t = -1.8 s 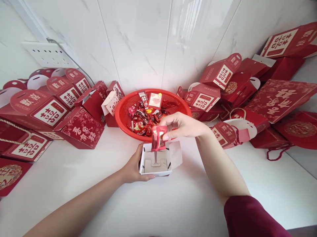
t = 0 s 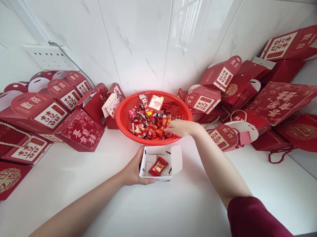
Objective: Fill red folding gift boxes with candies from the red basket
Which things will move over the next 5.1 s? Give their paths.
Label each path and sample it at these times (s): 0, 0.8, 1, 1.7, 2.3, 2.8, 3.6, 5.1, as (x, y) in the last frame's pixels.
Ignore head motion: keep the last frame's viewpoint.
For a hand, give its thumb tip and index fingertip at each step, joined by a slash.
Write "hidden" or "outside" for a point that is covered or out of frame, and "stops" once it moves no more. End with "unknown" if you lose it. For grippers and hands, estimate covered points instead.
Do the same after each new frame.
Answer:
small red gift box with beige rope handle: (157, 164) (158, 166) (158, 165) (156, 165) (156, 165) (156, 165) (159, 166) (166, 182)
small red wrapped candy: hidden (161, 127) (162, 127) (149, 172) stops
long dark red candy packet: hidden hidden hidden hidden hidden (140, 119) (162, 153) (166, 191)
left hand: (154, 183)/(154, 148) (156, 187)/(152, 149) (156, 184)/(153, 149) (155, 185)/(153, 148) (154, 184)/(153, 149) (153, 186)/(152, 148) (156, 185)/(154, 149) (138, 169)/(149, 160)
right hand: (165, 130)/(170, 137) (164, 128)/(157, 127) (164, 130)/(159, 126) (143, 123)/(137, 126) (156, 132)/(152, 117) (145, 126)/(136, 120) (170, 150)/(170, 149) (201, 156)/(195, 145)

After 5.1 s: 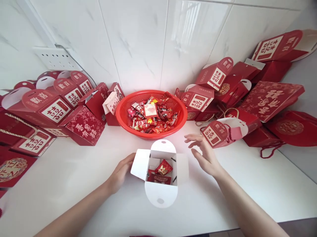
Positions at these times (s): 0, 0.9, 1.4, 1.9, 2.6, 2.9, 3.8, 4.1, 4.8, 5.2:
small red gift box with beige rope handle: (160, 172) (161, 169) (162, 166) (153, 169) (73, 181) (51, 161) (44, 148) (45, 147) (48, 146) (48, 146)
red gift box with dark red cord handles: (220, 133) (220, 133) (220, 133) (220, 133) (220, 133) (220, 133) (220, 133) (220, 133) (220, 131) (198, 149)
left hand: (135, 159)/(145, 152) (146, 185)/(155, 167) (147, 179)/(158, 173) (144, 179)/(149, 172) (81, 184)/(86, 161) (54, 158)/(58, 144) (59, 141)/(56, 132) (50, 137)/(48, 128) (163, 168)/(172, 155) (156, 161)/(163, 159)
right hand: (192, 148)/(187, 138) (172, 196)/(162, 167) (170, 172)/(176, 144) (166, 181)/(159, 168) (169, 193)/(158, 178) (169, 192)/(157, 179) (167, 192)/(156, 181) (170, 184)/(160, 179) (230, 115)/(227, 115) (220, 143)/(221, 146)

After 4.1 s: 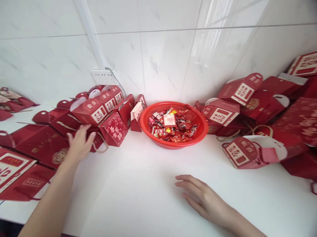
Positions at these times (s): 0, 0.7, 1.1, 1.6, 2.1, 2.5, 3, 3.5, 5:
red gift box with dark red cord handles: (247, 152) (250, 148) (222, 163) (179, 175) (179, 175) (182, 181) (186, 189) (186, 183) (175, 169)
left hand: (94, 133)/(93, 126) (181, 176)/(190, 165) (176, 166)/(183, 166) (166, 159)/(177, 160) (172, 176)/(175, 157) (171, 175)/(177, 161) (181, 210)/(182, 158) (180, 198)/(177, 153) (175, 188)/(170, 149)
right hand: (188, 194)/(178, 187) (262, 130)/(258, 130) (249, 159)/(250, 162) (214, 176)/(213, 178) (229, 156)/(223, 157) (193, 187)/(185, 181) (194, 173)/(191, 162) (186, 162)/(187, 167) (178, 188)/(186, 150)

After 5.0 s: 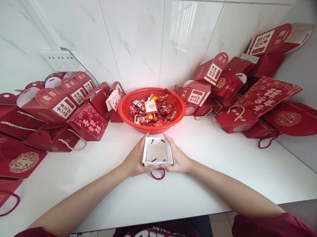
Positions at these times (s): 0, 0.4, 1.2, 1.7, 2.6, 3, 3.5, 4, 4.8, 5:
red gift box with dark red cord handles: (158, 152) (157, 156) (151, 144) stops
red candy packet with round emblem: hidden hidden hidden hidden hidden hidden hidden (158, 117) (154, 145) (154, 145)
left hand: (158, 169)/(150, 135) (159, 170)/(146, 135) (150, 158)/(147, 132) (149, 160)/(147, 131) stops
right hand: (161, 168)/(165, 133) (160, 173)/(164, 135) (161, 112)/(155, 117) unknown

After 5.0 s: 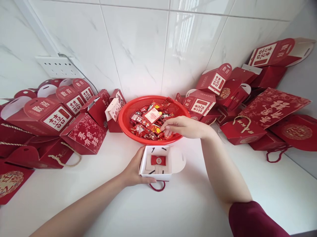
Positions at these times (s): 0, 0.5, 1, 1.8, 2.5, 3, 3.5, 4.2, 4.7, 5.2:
red gift box with dark red cord handles: (157, 163) (156, 163) (157, 163) (158, 165) (158, 164) (158, 164) (157, 164) (160, 171) (159, 176) (156, 190)
red and white wrapped candy: hidden hidden (162, 125) (157, 170) (157, 170) (157, 170) (157, 170) (157, 170) (157, 170) hidden
orange-red wrapped candy: hidden hidden hidden hidden (158, 135) (156, 134) (157, 130) (165, 186) stops
left hand: (155, 183)/(153, 148) (155, 184)/(153, 147) (155, 184)/(153, 148) (156, 186)/(154, 148) (156, 186)/(154, 148) (156, 184)/(154, 148) (156, 185)/(154, 148) (137, 176)/(143, 158) (147, 186)/(151, 164) (140, 173)/(140, 156)
right hand: (166, 128)/(160, 133) (153, 142)/(149, 141) (158, 131)/(156, 128) (163, 134)/(159, 135) (161, 136)/(162, 137) (161, 137)/(159, 136) (162, 133)/(160, 132) (188, 142)/(186, 150) (178, 152)/(173, 150) (190, 208)/(169, 163)

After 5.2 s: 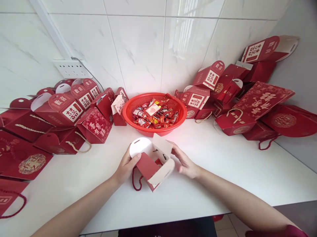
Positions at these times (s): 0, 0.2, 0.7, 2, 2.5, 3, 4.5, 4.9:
red gift box with dark red cord handles: (154, 165) (155, 168) (156, 169) (65, 166) (48, 128) (47, 128) (75, 126) (75, 126)
red gift box with knotted gold rope handle: (234, 122) (234, 122) (234, 122) (234, 122) (234, 122) (234, 122) (201, 132) (176, 149)
left hand: (141, 153)/(141, 141) (144, 160)/(147, 147) (158, 188)/(159, 157) (69, 173)/(56, 159) (57, 128)/(45, 119) (55, 127)/(43, 117) (162, 157)/(170, 147) (160, 159)/(159, 141)
right hand: (179, 173)/(164, 143) (170, 187)/(157, 166) (161, 166)/(158, 150) (164, 165)/(160, 153) (163, 165)/(159, 153) (163, 166)/(158, 155) (216, 114)/(209, 109) (187, 141)/(180, 142)

